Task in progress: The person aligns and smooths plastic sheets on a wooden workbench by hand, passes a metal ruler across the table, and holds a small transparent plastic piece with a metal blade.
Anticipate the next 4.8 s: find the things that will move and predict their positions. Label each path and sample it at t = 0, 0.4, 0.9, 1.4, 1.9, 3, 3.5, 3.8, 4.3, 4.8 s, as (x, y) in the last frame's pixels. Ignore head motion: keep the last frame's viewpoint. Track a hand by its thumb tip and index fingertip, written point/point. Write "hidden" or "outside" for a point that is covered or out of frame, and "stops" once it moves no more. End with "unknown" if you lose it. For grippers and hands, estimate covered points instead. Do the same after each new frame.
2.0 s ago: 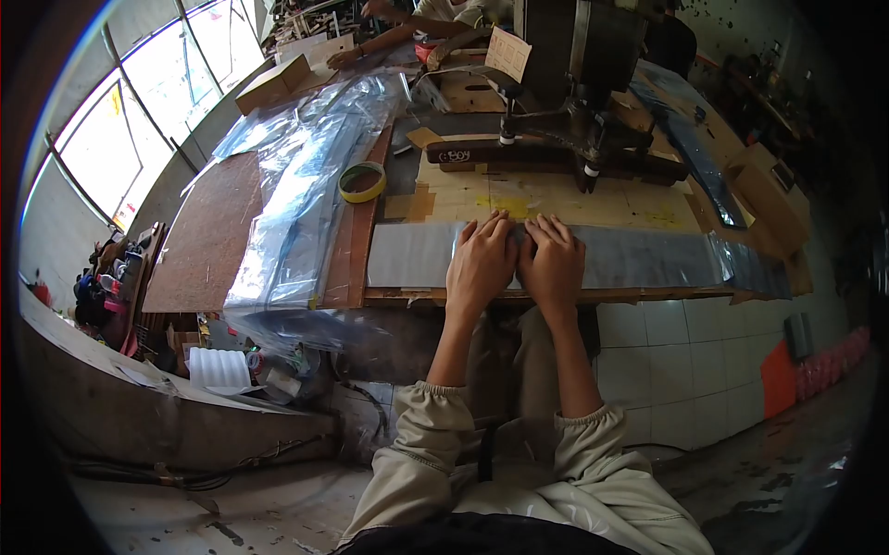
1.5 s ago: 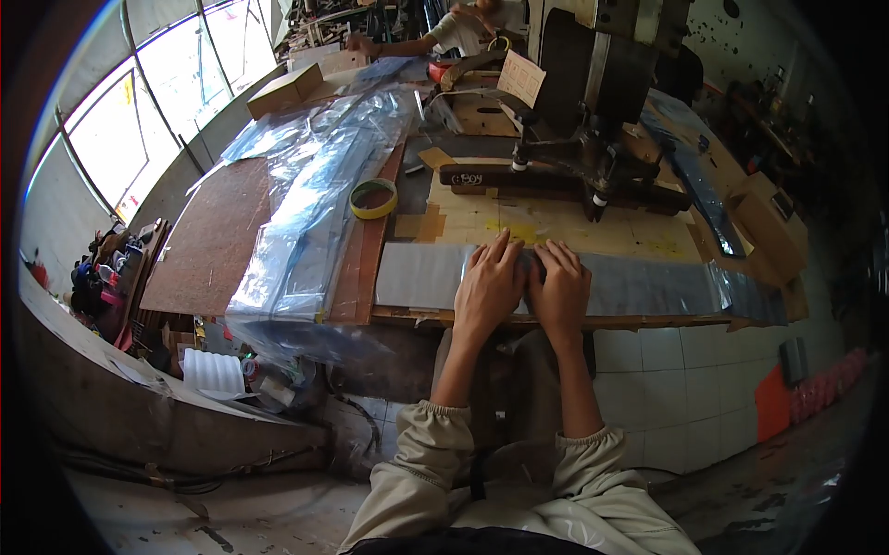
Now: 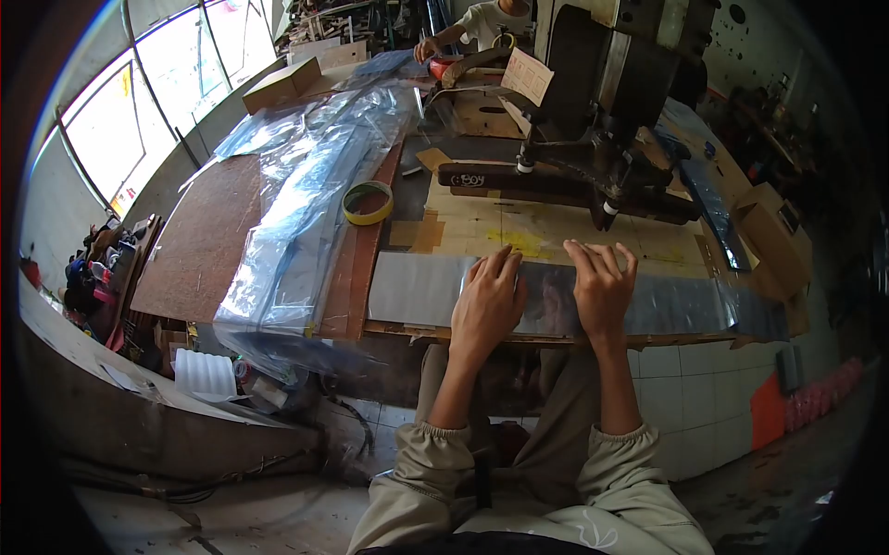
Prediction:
small transparent plastic piece: (546, 294) (553, 298) (555, 315) (598, 279) (630, 243) (720, 87) (717, 82) (662, 77) (615, 92) (477, 234)
left hand: (521, 279)/(515, 255) (521, 279)/(516, 257) (523, 275)/(524, 258) (550, 244)/(542, 211) (581, 211)/(574, 166) (688, 42)/outside (675, 40)/outside (614, 43)/(601, 7) (557, 63)/(560, 54) (469, 220)/(477, 210)
right hand: (580, 259)/(572, 245) (605, 291)/(594, 275) (604, 355)/(597, 340) (654, 285)/(652, 265) (680, 239)/(683, 222) (758, 126)/(777, 103) (754, 117)/(772, 94) (707, 107)/(725, 76) (659, 137)/(692, 98) (474, 122)/(472, 108)

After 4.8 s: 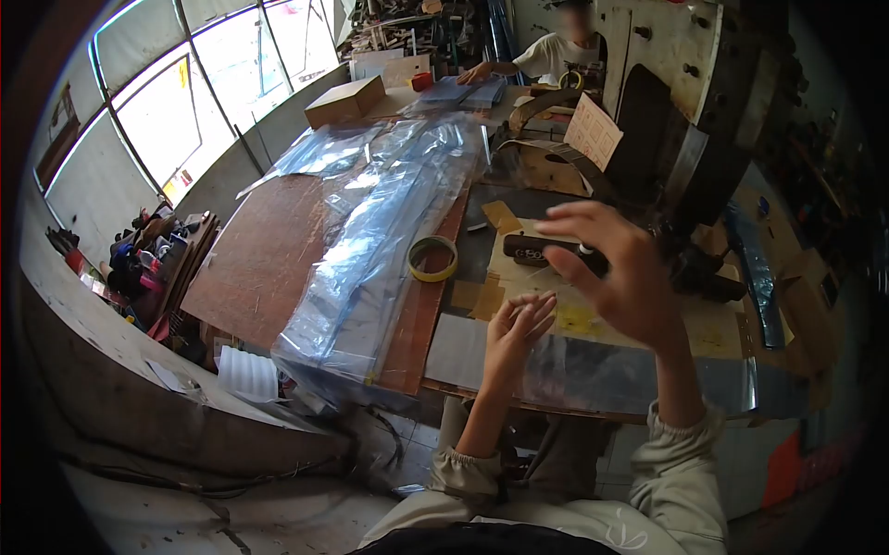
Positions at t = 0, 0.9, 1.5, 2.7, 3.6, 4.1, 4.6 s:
small transparent plastic piece: (535, 316) hidden hidden (627, 346) (649, 370) (634, 367) (640, 369)
left hand: (529, 304)/(538, 292) (502, 335)/(511, 314) (504, 322)/(517, 315) (611, 310)/(636, 276) (623, 337)/(626, 280) (599, 340)/(609, 279) (609, 348)/(618, 285)
right hand: (551, 255)/(549, 227) (394, 160)/(391, 161) (369, 117)/(360, 112) unknown

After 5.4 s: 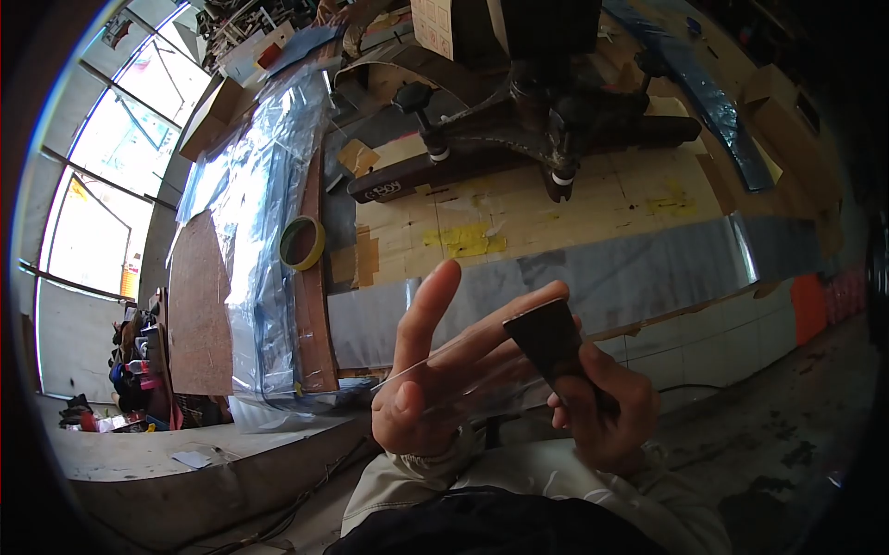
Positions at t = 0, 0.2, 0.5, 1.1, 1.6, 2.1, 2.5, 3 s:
small transparent plastic piece: (472, 364) (470, 362) (466, 361) (486, 344) (501, 328) (495, 334) (501, 339) (450, 312)
dark flat metal blade: (551, 347) (549, 347) (539, 348) (559, 337) (521, 359) (495, 371) (471, 379) (466, 354)
left hand: (375, 379)/(390, 262) (385, 388)/(410, 247) (392, 391)/(418, 249) (357, 336)/(493, 218) (338, 351)/(522, 216) (345, 366)/(492, 230) (345, 386)/(442, 234) (426, 358)/(411, 244)
right hand: (544, 395)/(576, 357) (543, 396)/(574, 358) (536, 394)/(568, 352) (559, 381)/(574, 338) (524, 393)/(538, 352) (507, 412)/(515, 375) (505, 427)/(496, 384) (489, 386)/(482, 343)

